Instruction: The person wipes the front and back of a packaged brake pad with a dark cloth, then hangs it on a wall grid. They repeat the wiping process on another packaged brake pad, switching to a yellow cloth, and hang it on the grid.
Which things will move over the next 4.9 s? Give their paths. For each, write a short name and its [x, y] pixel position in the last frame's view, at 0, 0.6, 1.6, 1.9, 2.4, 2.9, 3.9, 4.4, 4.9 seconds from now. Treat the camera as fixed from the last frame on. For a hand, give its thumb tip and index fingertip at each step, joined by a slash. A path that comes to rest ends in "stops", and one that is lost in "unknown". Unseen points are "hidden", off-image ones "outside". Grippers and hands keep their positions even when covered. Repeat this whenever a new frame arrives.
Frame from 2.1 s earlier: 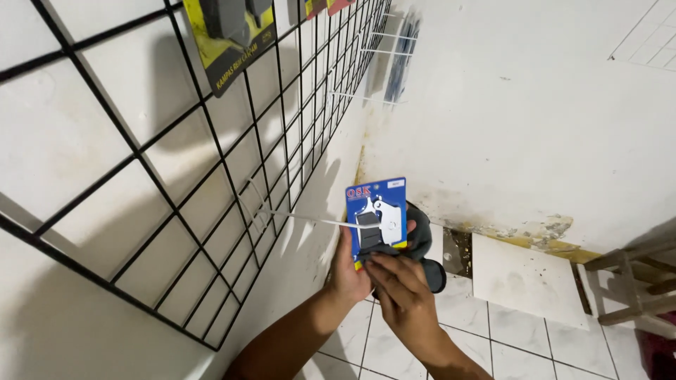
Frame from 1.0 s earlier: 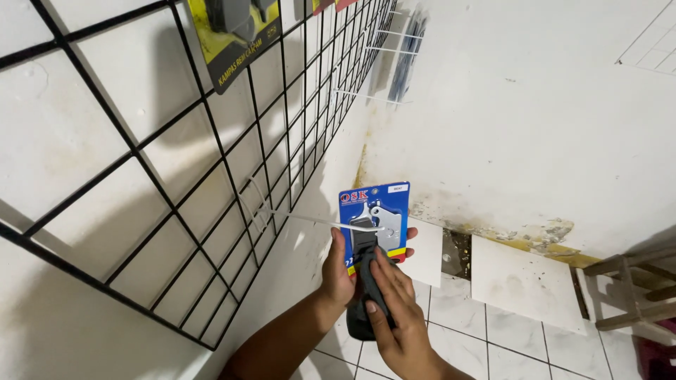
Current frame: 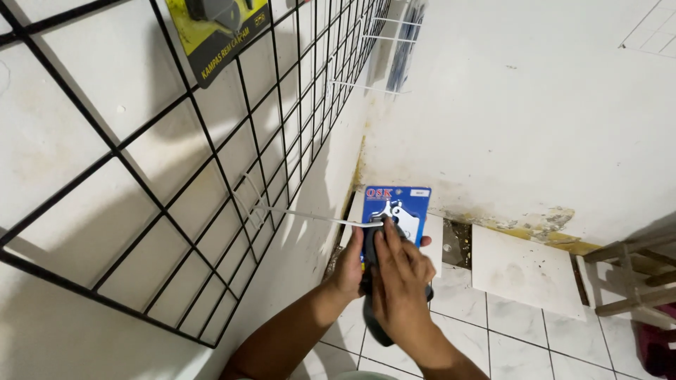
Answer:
blue OSK brake pad package: [393, 224] [389, 221] [380, 205] [372, 216] [376, 222] [380, 227] [373, 219] [380, 221] [393, 225]
yellow and dark grey cloth: [377, 280] [394, 286] [375, 264] [390, 269] [369, 281] [372, 277] [446, 295] [397, 275] [407, 279]
left hand: [356, 226]/[408, 220] [353, 223]/[384, 209] [351, 215]/[378, 206] [341, 214]/[375, 204] [342, 234]/[386, 215] [346, 235]/[413, 233] [334, 211]/[386, 191] [343, 220]/[391, 201] [354, 223]/[409, 216]
right hand: [374, 271]/[378, 233] [387, 255]/[384, 236] [377, 250]/[372, 235] [391, 252]/[379, 231] [375, 285]/[373, 243] [371, 293]/[378, 254] [522, 263]/[532, 249] [370, 323]/[384, 273] [399, 321]/[382, 285]

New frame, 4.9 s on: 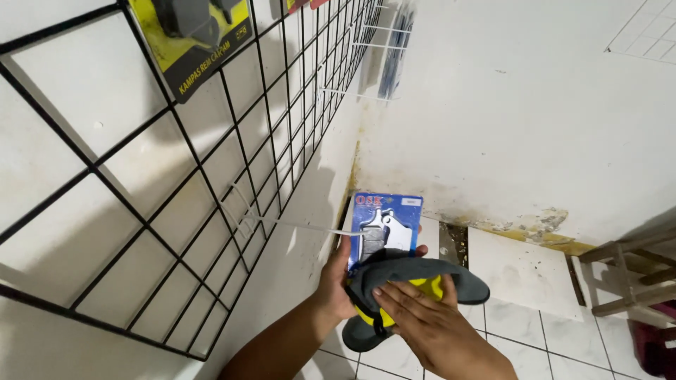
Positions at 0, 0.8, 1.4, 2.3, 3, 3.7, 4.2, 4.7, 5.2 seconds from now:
blue OSK brake pad package: [384, 234] [376, 238] [374, 240] [365, 244] [361, 241] [389, 247] [384, 237] [382, 239] [390, 245]
yellow and dark grey cloth: [401, 288] [398, 300] [422, 318] [368, 308] [373, 301] [381, 324] [390, 325] [422, 301] [395, 316]
left hand: [345, 234]/[400, 225] [343, 235]/[389, 217] [342, 238]/[389, 214] [324, 254]/[383, 225] [323, 248]/[376, 219] [347, 249]/[406, 229] [344, 236]/[386, 214] [344, 234]/[393, 210] [355, 247]/[406, 226]
right hand: [395, 331]/[376, 295] [408, 308]/[410, 306] [451, 305]/[449, 305] [364, 337]/[371, 300] [392, 315]/[375, 292] [399, 334]/[401, 319] [428, 333]/[412, 289] [458, 287]/[502, 266] [407, 307]/[410, 284]

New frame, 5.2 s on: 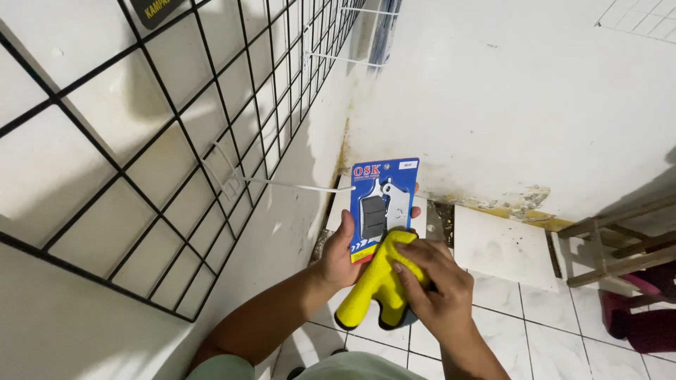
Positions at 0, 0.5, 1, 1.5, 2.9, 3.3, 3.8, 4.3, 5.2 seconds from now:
blue OSK brake pad package: [381, 209] [383, 218] [389, 227] [385, 222] [385, 203] [391, 213] [390, 211] [388, 209] [378, 205]
yellow and dark grey cloth: [384, 279] [380, 284] [394, 273] [383, 272] [384, 254] [392, 248] [394, 245] [389, 247] [397, 245]
left hand: [346, 210]/[398, 191] [348, 228]/[396, 203] [362, 246]/[405, 241] [360, 242]/[410, 222] [377, 231]/[360, 179] [377, 238]/[367, 186] [377, 239]/[367, 184] [376, 236]/[366, 184] [366, 233]/[347, 179]
right hand: [396, 270]/[401, 248] [392, 271]/[389, 253] [402, 255]/[401, 242] [397, 259]/[401, 237] [398, 261]/[387, 231] [405, 257]/[392, 222] [406, 248]/[394, 213] [404, 251]/[391, 220] [406, 244]/[395, 217]

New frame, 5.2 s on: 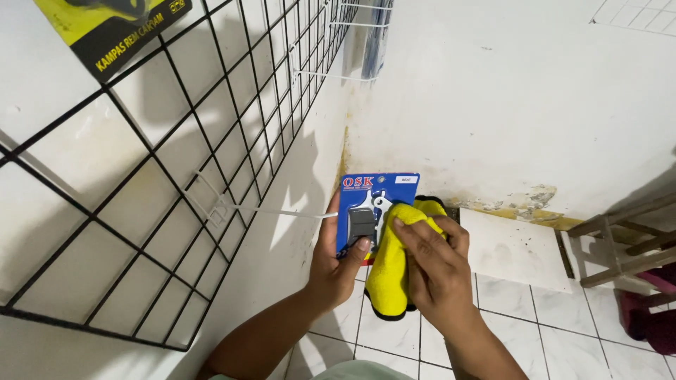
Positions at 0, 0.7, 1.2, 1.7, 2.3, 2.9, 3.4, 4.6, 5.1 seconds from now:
blue OSK brake pad package: [375, 215] [367, 209] [353, 204] [357, 203] [360, 207] [368, 212] [367, 210] [377, 200] [372, 206]
yellow and dark grey cloth: [396, 254] [384, 270] [377, 270] [375, 266] [399, 264] [409, 263] [404, 266] [406, 231] [409, 231]
left hand: [365, 244]/[343, 190] [359, 235]/[334, 184] [351, 232]/[319, 186] [353, 232]/[324, 188] [354, 234]/[325, 186] [360, 237]/[333, 188] [358, 231]/[328, 185] [377, 235]/[366, 204] [355, 234]/[351, 213]
right hand: [406, 254]/[393, 226] [387, 284]/[369, 258] [378, 286]/[359, 260] [378, 279]/[360, 250] [408, 269]/[384, 247] [424, 265]/[398, 249] [421, 256]/[397, 251] [415, 209]/[439, 193] [409, 230]/[398, 220]

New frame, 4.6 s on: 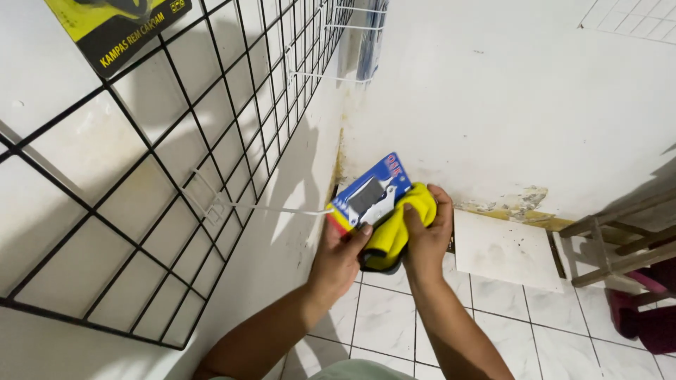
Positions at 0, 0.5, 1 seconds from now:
left hand: [371, 232]/[359, 201] [349, 232]/[345, 211] [350, 229]/[345, 220]
right hand: [408, 206]/[430, 189] [402, 227]/[391, 217] [406, 238]/[391, 230]

